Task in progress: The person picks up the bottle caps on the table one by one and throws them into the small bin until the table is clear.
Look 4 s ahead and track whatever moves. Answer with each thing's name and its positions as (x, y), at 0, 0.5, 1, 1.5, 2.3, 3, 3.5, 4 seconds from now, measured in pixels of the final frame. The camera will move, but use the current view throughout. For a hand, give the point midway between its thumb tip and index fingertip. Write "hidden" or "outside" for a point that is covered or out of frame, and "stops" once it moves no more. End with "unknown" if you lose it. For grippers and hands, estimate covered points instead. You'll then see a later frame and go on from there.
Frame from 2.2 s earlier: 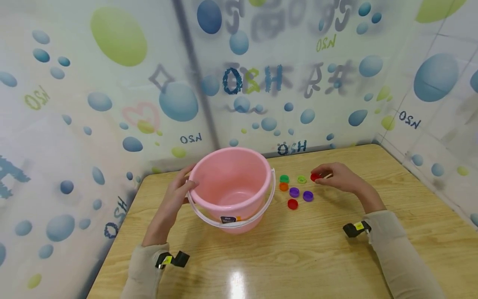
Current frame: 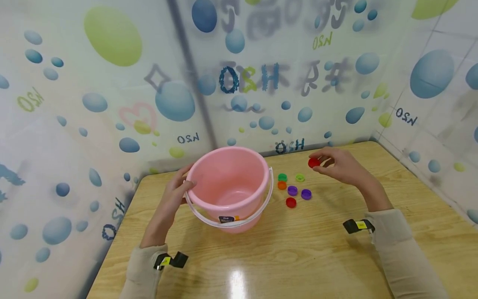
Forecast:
red bottle cap: (314, 163) (313, 160) (313, 159) (312, 158) (310, 157) (307, 158) (307, 148) (303, 144)
right hand: (308, 164) (308, 162) (308, 161) (307, 160) (304, 159) (301, 161) (300, 151) (296, 147)

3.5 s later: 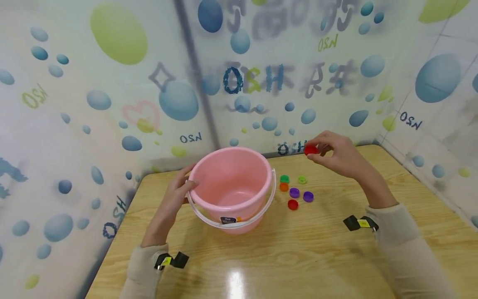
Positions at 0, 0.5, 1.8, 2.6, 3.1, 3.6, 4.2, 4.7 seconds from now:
red bottle cap: (311, 150) (306, 146) (280, 142) (257, 146) (243, 143) (235, 144) (225, 149) (221, 149)
right hand: (304, 153) (300, 149) (275, 146) (250, 150) (236, 149) (228, 150) (217, 155) (214, 153)

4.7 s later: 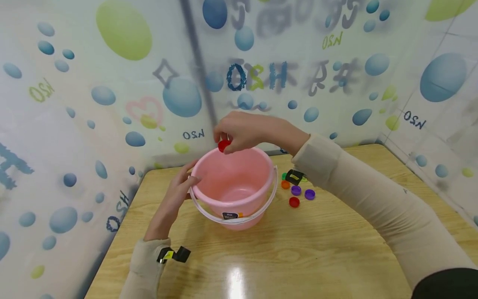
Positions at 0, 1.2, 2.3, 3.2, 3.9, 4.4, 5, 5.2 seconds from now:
red bottle cap: (224, 146) hidden (235, 201) stops
right hand: (217, 149) (244, 147) (289, 155) (307, 178) (305, 186) (305, 188) (303, 193) (304, 194)

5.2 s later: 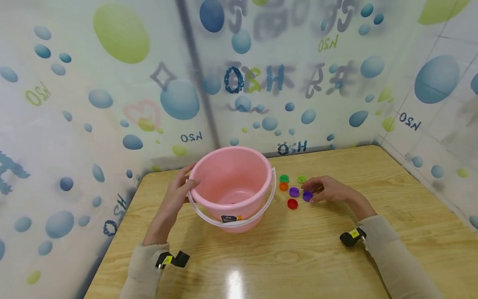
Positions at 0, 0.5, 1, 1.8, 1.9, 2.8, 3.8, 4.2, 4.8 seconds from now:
purple bottle cap: (308, 196) (308, 197) (308, 196) (308, 195) (308, 195) (309, 193) (309, 189) (310, 186) (310, 185)
right hand: (302, 195) (302, 197) (303, 197) (302, 196) (302, 196) (303, 194) (304, 189) stops

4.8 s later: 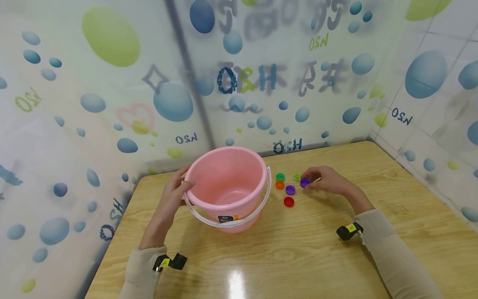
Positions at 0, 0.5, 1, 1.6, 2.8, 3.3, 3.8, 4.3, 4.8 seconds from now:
purple bottle cap: (305, 183) (306, 177) (306, 173) (307, 169) (307, 166) stops
right hand: (299, 183) (300, 178) (301, 174) (301, 171) (301, 166) stops

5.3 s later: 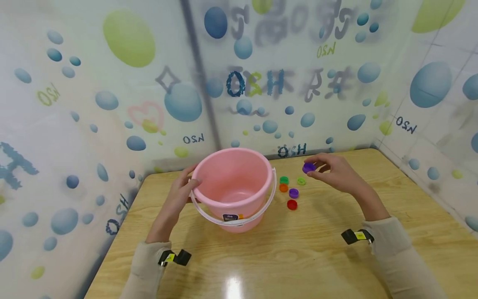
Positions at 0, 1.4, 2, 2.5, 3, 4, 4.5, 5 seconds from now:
purple bottle cap: (308, 168) (304, 160) (305, 155) (301, 153) (298, 151) (290, 146) (285, 144) (280, 143)
right hand: (303, 169) (297, 162) (300, 157) (296, 154) (292, 152) (284, 148) (279, 146) (273, 145)

